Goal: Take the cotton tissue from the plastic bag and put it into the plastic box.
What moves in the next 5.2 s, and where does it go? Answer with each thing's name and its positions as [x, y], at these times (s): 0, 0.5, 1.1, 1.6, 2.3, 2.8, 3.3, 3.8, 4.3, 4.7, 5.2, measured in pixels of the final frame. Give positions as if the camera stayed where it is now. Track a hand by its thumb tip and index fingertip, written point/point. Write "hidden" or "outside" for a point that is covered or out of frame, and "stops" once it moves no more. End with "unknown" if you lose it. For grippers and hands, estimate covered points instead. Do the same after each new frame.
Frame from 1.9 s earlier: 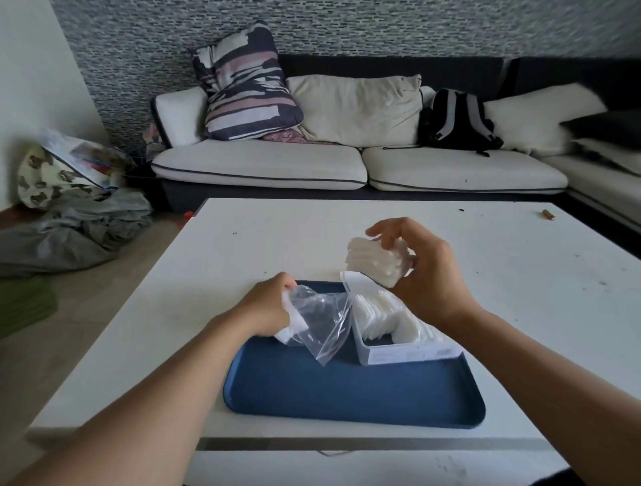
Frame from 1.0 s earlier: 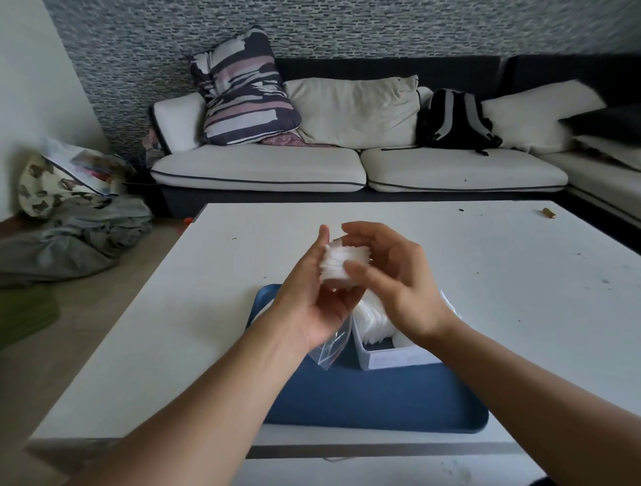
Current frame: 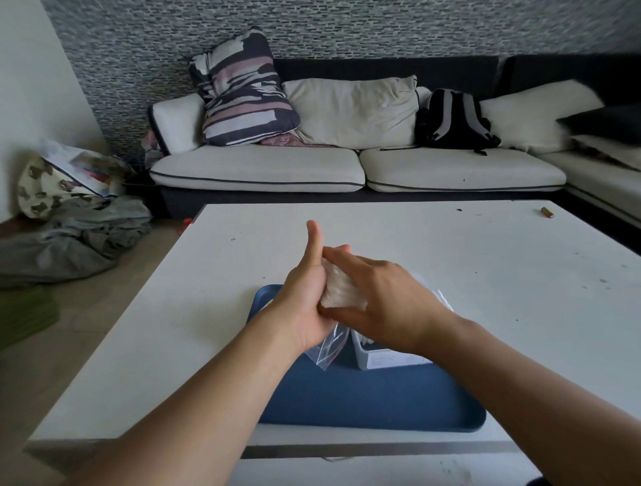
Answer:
stack of white cotton pads: [340, 287] [346, 270] [359, 270] [401, 301] [388, 336] hidden hidden hidden hidden hidden hidden
stack of white cotton pads: [274, 321] [274, 321] [274, 321] [274, 321] [274, 321] [274, 321] [274, 321] [278, 332] [296, 304] [319, 285] [322, 293]
clear plastic bag: [327, 348] [327, 348] [327, 348] [327, 348] [327, 348] [327, 348] [327, 348] [298, 323] [318, 305] [331, 291] [332, 292]
left hand: [318, 219]/[364, 249] [340, 239]/[361, 242] [346, 254]/[364, 244] [366, 290]/[369, 299] [382, 368]/[374, 363] [382, 373]/[386, 349] [290, 265]/[290, 271] [275, 308]/[280, 319] [302, 283]/[302, 293] [303, 269]/[305, 277] [285, 273]/[298, 272]
right hand: [328, 307]/[316, 259] [333, 245]/[336, 243] [331, 252]/[349, 234] [375, 291]/[400, 300] [375, 326]/[395, 340] [377, 329]/[386, 343] [349, 327]/[337, 333] [324, 326]/[312, 317] [320, 326]/[302, 299] [335, 304]/[327, 294] [326, 313]/[317, 268]

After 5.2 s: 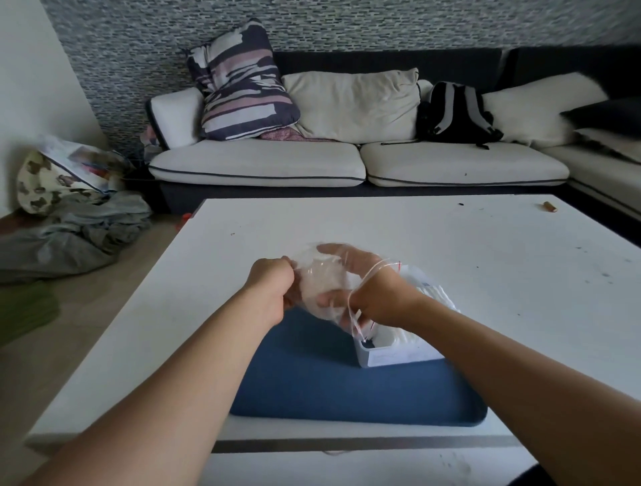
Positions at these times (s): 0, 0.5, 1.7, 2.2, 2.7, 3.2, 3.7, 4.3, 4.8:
stack of white cotton pads: [322, 286] [346, 270] [346, 275] [346, 267] [346, 270] [348, 278] [342, 277] [352, 266] [365, 276]
clear plastic bag: [333, 286] [298, 273] [282, 280] stops
left hand: [285, 267]/[299, 266] [240, 256]/[252, 260] [330, 213]/[353, 245] [321, 219]/[361, 247] [344, 221]/[367, 253] [347, 226]/[401, 243] [326, 216]/[368, 266] [326, 233]/[364, 262] [330, 235]/[370, 258]
right hand: [327, 307]/[317, 262] [340, 281]/[341, 259] [354, 299]/[341, 255] [325, 304]/[338, 224] [374, 233]/[349, 232] [374, 249]/[357, 245] [368, 255]/[348, 250] [331, 296]/[342, 256] [340, 304]/[354, 268]

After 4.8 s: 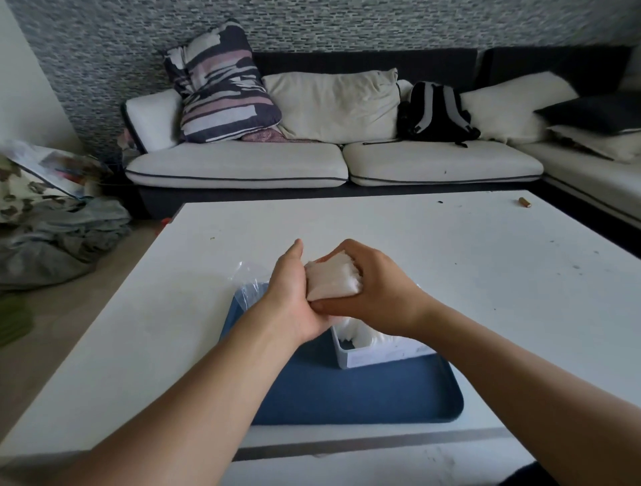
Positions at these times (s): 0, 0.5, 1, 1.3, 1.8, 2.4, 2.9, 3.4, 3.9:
stack of white cotton pads: [333, 279] [349, 269] [338, 254] [345, 260] [361, 283] [360, 332] [363, 343] hidden hidden
left hand: [303, 238]/[344, 259] [310, 209]/[356, 225] [355, 235]/[355, 238] [332, 221]/[350, 236] [337, 242]/[346, 257] [334, 339]/[345, 338] [343, 343]/[343, 347] [339, 344]/[327, 341] [337, 310]/[329, 308]
right hand: [313, 307]/[327, 270] [328, 294]/[324, 259] [323, 280]/[330, 246] [317, 279]/[328, 247] [337, 287]/[339, 281] [340, 331]/[357, 327] [344, 340]/[355, 337] [337, 335]/[359, 341] [370, 292]/[376, 276]

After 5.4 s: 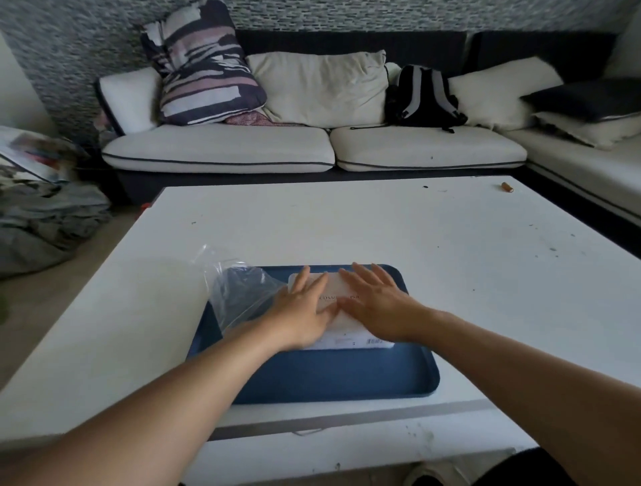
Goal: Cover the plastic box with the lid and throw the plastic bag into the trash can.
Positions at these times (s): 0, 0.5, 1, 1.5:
clear plastic bag: [236, 292] [236, 292] [207, 225] [592, 324]
translucent plastic box with lid: [340, 313] [329, 295] [336, 294] [336, 294]
left hand: [341, 300]/[327, 270] [303, 280]/[298, 256] [217, 238]/[218, 254] [534, 333]/[535, 318]
right hand: [340, 296]/[344, 268] [335, 274]/[334, 256] [255, 266]/[273, 245] [550, 327]/[550, 331]

